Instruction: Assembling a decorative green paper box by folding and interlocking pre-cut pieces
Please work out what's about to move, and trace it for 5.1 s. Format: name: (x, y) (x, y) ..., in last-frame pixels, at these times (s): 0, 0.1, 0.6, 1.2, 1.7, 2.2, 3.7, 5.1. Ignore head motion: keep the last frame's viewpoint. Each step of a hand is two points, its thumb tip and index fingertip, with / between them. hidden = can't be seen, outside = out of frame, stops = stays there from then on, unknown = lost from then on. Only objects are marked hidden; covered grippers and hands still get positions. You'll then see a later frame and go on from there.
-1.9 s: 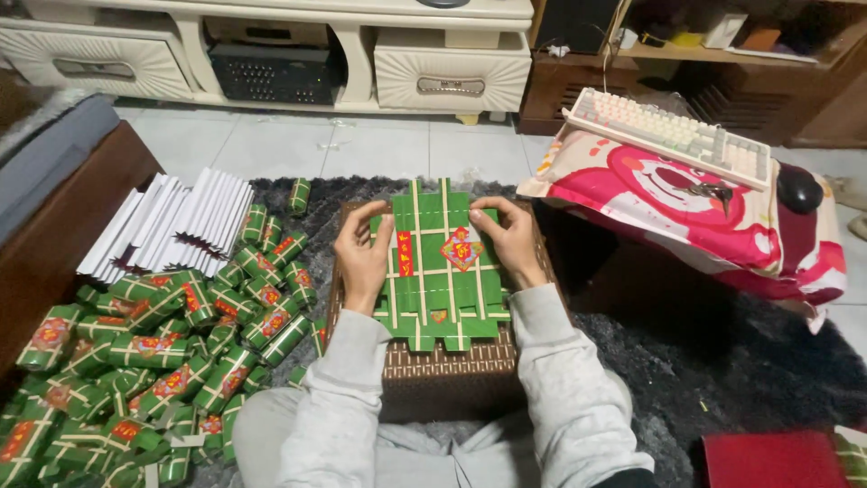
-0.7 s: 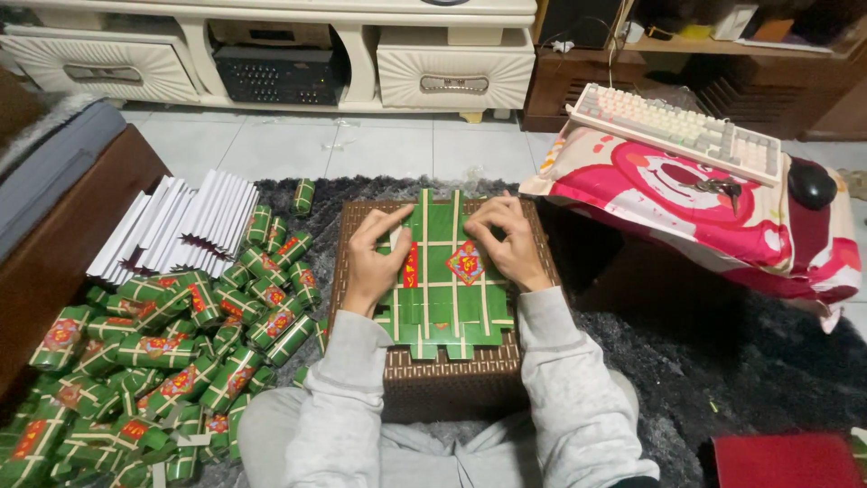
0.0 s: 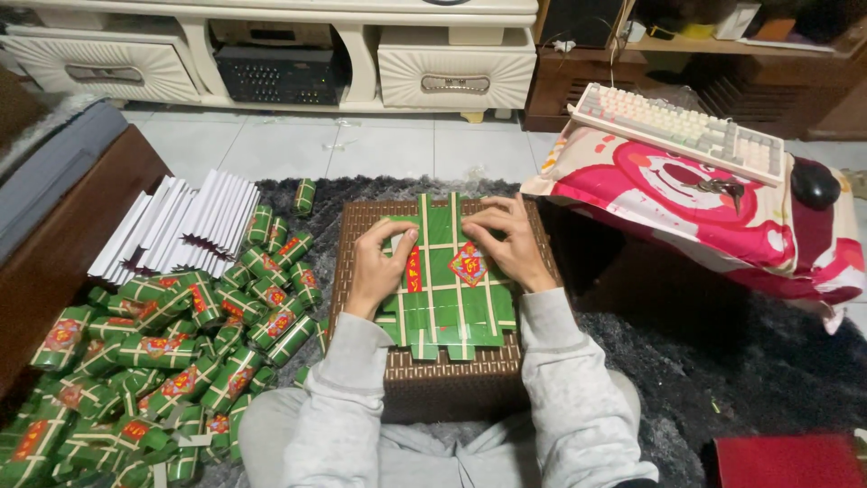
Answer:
green pre-cut paper box sheet: (440, 279) (439, 280) (441, 282) (441, 282) (441, 283) (443, 284) (407, 214) (408, 177)
left hand: (413, 232)/(420, 228) (415, 233)/(421, 229) (416, 234)/(423, 231) (418, 236)/(423, 218) (422, 234)/(427, 232) (431, 243)/(421, 230) (348, 210)/(345, 209) (403, 223)/(402, 223)
right hand: (467, 227)/(463, 222) (467, 228)/(462, 216) (469, 234)/(462, 228) (460, 237)/(461, 225) (459, 236)/(461, 224) (453, 237)/(451, 228) (535, 182)/(492, 181) (494, 211)/(478, 210)

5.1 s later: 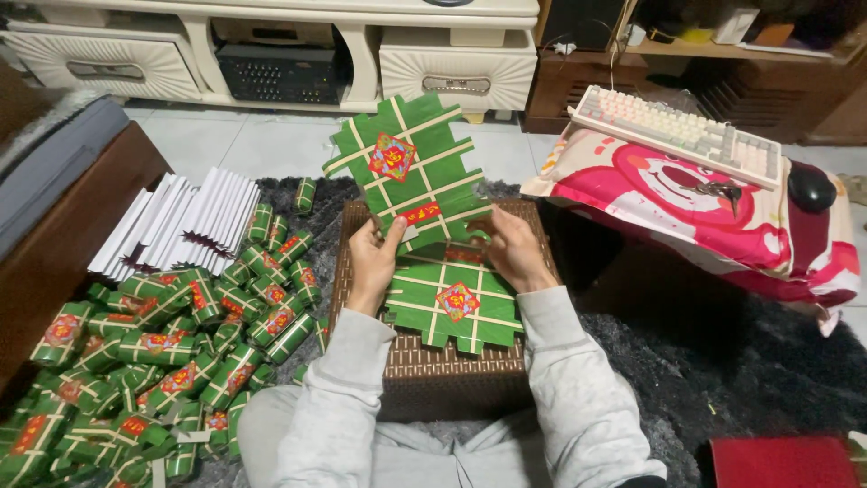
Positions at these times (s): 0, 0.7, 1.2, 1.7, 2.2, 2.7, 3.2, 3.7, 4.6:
green pre-cut paper box sheet: (406, 176) (425, 181) (427, 180) (436, 186) (426, 182) (430, 186) (445, 193) stops
left hand: (402, 222)/(400, 222) (413, 229)/(413, 227) (412, 230)/(411, 234) (428, 234)/(423, 244) (415, 222)/(415, 221) (420, 225)/(420, 222) (429, 234)/(428, 235) (420, 233)/(418, 238) (422, 233)/(422, 235)
right hand: (492, 211)/(476, 209) (462, 229)/(464, 226) (471, 216)/(484, 202) (470, 220)/(477, 206) (467, 222)/(466, 213) (494, 212)/(483, 212) (470, 221)/(472, 217) (488, 207)/(500, 199) (510, 205)/(497, 197)

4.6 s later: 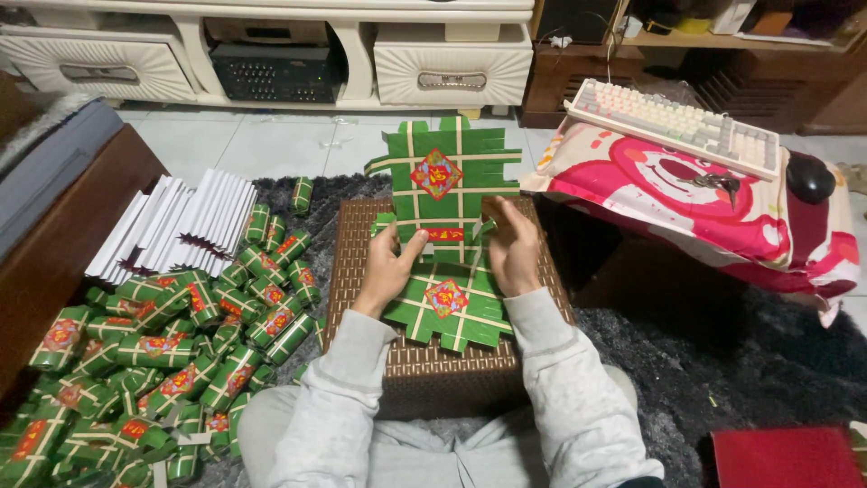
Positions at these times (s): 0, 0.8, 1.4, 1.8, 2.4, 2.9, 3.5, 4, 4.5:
green pre-cut paper box sheet: (439, 188) (446, 197) (454, 198) (459, 205) (475, 207) (442, 229) (437, 231) stops
left hand: (419, 232)/(419, 233) (425, 240)/(422, 242) (424, 240)/(424, 246) (432, 243)/(431, 242) (422, 243)/(422, 217) (403, 227)/(397, 216) (397, 220)/(388, 205) (408, 223)/(401, 212) (402, 221)/(394, 209)
right hand: (507, 202)/(495, 194) (499, 216)/(487, 211) (481, 204)/(500, 187) (507, 198)/(517, 184) (514, 199)/(507, 204) (479, 216)/(475, 212) (501, 221)/(489, 217) (485, 227)/(484, 202) (498, 233)/(492, 234)

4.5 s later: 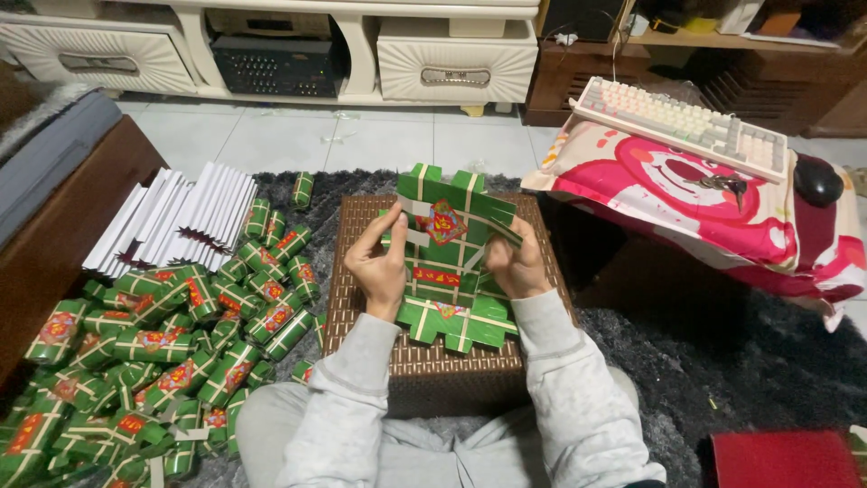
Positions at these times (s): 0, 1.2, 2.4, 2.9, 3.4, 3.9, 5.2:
green pre-cut paper box sheet: (443, 236) (455, 244) (453, 242) (389, 181) (444, 190) (447, 215) (433, 215)
left hand: (407, 218)/(399, 206) (424, 224)/(408, 216) (419, 223)/(399, 214) (361, 213)/(337, 223) (406, 222)/(369, 209) (390, 220)/(346, 198) (352, 222)/(384, 219)
right hand: (505, 232)/(498, 233) (496, 205)/(511, 187) (490, 191)/(493, 183) (491, 195)/(490, 181) (496, 194)/(493, 195) (530, 199)/(502, 192) (497, 211)/(506, 178)

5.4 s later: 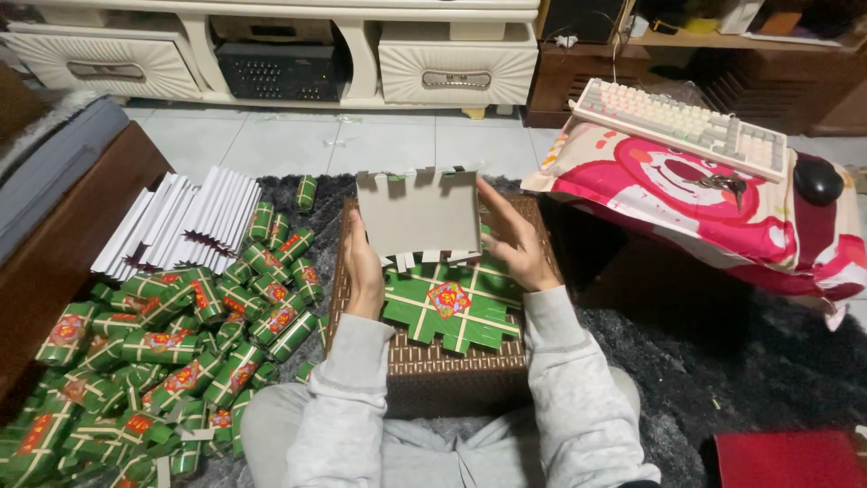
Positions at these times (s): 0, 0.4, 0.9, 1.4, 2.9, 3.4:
green pre-cut paper box sheet: (420, 217) (431, 212) (439, 224) (437, 232) (448, 228) (447, 229)
left hand: (347, 220)/(370, 213) (382, 221)/(397, 210) (437, 243)/(429, 218) (440, 248)/(424, 217) (445, 260)/(446, 225) (447, 263)/(442, 223)
right hand: (485, 244)/(480, 183) (467, 248)/(476, 182) (468, 229)/(463, 211) (451, 253)/(460, 216) (449, 241)/(474, 206) (449, 244)/(471, 205)

